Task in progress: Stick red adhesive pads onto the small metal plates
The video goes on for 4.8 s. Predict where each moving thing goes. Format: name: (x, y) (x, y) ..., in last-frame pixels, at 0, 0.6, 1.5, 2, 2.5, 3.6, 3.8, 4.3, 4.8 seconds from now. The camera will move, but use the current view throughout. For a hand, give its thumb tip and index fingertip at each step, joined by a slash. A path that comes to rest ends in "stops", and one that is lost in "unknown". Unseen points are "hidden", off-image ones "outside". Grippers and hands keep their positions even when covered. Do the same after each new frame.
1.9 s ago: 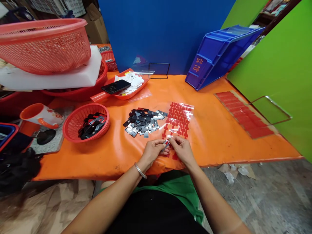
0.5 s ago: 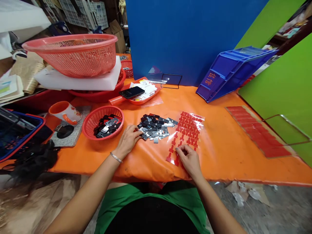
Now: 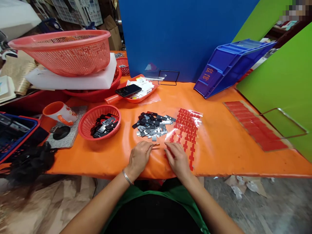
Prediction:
small dark metal plate: (155, 146) (156, 147) (163, 138) (180, 132) (183, 132) (171, 147) stops
red adhesive pad: hidden hidden hidden (190, 135) (191, 136) (175, 148) stops
left hand: (152, 146)/(154, 145) (154, 148)/(155, 148) (164, 140)/(162, 140) (182, 134)/(180, 132) (185, 133)/(184, 132) (174, 152)/(173, 147) stops
right hand: (167, 149)/(163, 144) (162, 150)/(156, 144) (195, 136)/(193, 138) (194, 137)/(193, 137) (194, 137)/(194, 138) (174, 148)/(178, 148) stops

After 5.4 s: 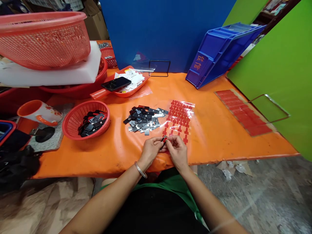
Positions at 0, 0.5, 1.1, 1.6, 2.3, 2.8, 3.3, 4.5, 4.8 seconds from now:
small dark metal plate: (164, 140) (164, 140) (164, 141) (166, 141) (129, 116) (121, 120) hidden hidden hidden
red adhesive pad: (166, 138) (165, 139) (165, 140) (166, 139) (129, 115) hidden hidden hidden hidden
left hand: (164, 142)/(166, 139) (165, 142)/(165, 140) (166, 142)/(165, 140) (166, 143)/(166, 140) (126, 119)/(127, 114) (122, 121)/(123, 120) (143, 117)/(142, 115) (149, 136)/(147, 138) (151, 140)/(148, 142)
right hand: (167, 140)/(168, 140) (168, 138)/(169, 139) (167, 137)/(172, 136) (169, 133)/(169, 143) (165, 137)/(165, 142) (164, 141)/(164, 143) (167, 143)/(165, 145) (162, 143)/(158, 143) (162, 138)/(158, 137)

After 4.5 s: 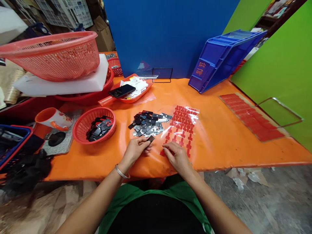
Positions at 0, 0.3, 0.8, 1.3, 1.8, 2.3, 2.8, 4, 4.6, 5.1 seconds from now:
small dark metal plate: (150, 140) (152, 143) (159, 134) (172, 117) (171, 118) (167, 136) (165, 143) stops
red adhesive pad: hidden hidden hidden (176, 121) (177, 121) (173, 131) (169, 143) stops
left hand: (153, 141)/(152, 142) (155, 145)/(153, 147) (163, 134)/(160, 136) (173, 118)/(172, 120) (173, 119)/(172, 120) (170, 140)/(169, 136) (168, 149)/(168, 143) (167, 150)/(168, 143) (168, 146)/(169, 143) (168, 146)/(169, 143)
right hand: (166, 148)/(162, 148) (166, 142)/(163, 142) (179, 122)/(177, 124) (179, 122)/(176, 123) (181, 121)/(179, 123) (175, 131)/(178, 130) (168, 144)/(171, 142) (167, 144)/(169, 143) (170, 142)/(170, 142) (169, 141)/(170, 142)

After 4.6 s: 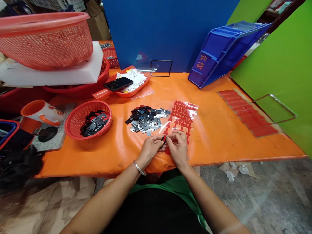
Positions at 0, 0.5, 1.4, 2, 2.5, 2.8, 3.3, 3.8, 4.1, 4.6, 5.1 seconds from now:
small dark metal plate: (164, 139) (164, 139) (165, 139) (98, 117) hidden hidden hidden hidden hidden hidden hidden
small dark metal plate: hidden hidden hidden hidden hidden (134, 117) (155, 143) (163, 139) (169, 127) (173, 116) (173, 116)
red adhesive pad: hidden hidden hidden hidden hidden hidden hidden hidden hidden (182, 119) (189, 117)
left hand: (166, 141)/(166, 138) (166, 142)/(167, 139) (167, 141)/(167, 140) (101, 117)/(102, 114) (139, 117)/(138, 116) (134, 118)/(136, 117) (152, 142)/(154, 140) (167, 140)/(165, 140) (170, 130)/(170, 131) (175, 118)/(175, 117) (175, 118)/(175, 117)
right hand: (168, 138)/(168, 138) (167, 137)/(168, 137) (170, 131)/(168, 137) (168, 133)/(167, 139) (168, 133)/(167, 139) (168, 133)/(167, 139) (163, 137)/(162, 141) (184, 121)/(182, 122) (183, 121)/(181, 122) (184, 121)/(180, 122) (190, 117)/(191, 118)

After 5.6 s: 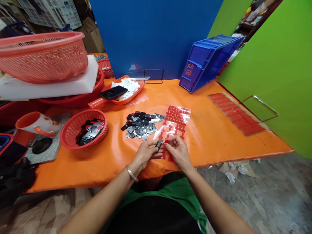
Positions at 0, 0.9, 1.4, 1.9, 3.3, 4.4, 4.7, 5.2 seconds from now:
small dark metal plate: (159, 144) (158, 144) (158, 145) (158, 145) (158, 146) (159, 147) (159, 148) (155, 151)
red adhesive pad: (166, 142) (160, 146) (160, 145) (160, 145) (159, 144) (160, 145) (159, 147) hidden
right hand: (166, 142)/(169, 141) (159, 147)/(162, 146) (159, 147)/(162, 145) (159, 147)/(162, 145) (162, 143)/(163, 144) (161, 141)/(162, 146) (160, 141)/(162, 148) (166, 137)/(162, 144)

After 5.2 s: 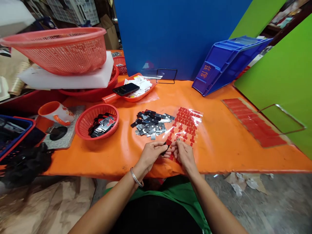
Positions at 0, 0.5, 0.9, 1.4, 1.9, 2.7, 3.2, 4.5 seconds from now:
small dark metal plate: (165, 150) (108, 121) hidden hidden hidden hidden hidden hidden
small dark metal plate: hidden hidden hidden (147, 133) (150, 143) (155, 136) (178, 127) (186, 127)
left hand: (170, 144)/(168, 145) (114, 120)/(114, 116) (144, 121)/(143, 120) (147, 133)/(147, 131) (153, 144)/(154, 142) (159, 138)/(154, 138) (181, 127)/(177, 127) (187, 128)/(187, 126)
right hand: (177, 138)/(171, 144) (173, 139)/(170, 146) (172, 139)/(170, 147) (174, 141)/(172, 149) (163, 148)/(159, 137) (197, 126)/(195, 128) (194, 129)/(193, 129) (195, 130)/(199, 132)

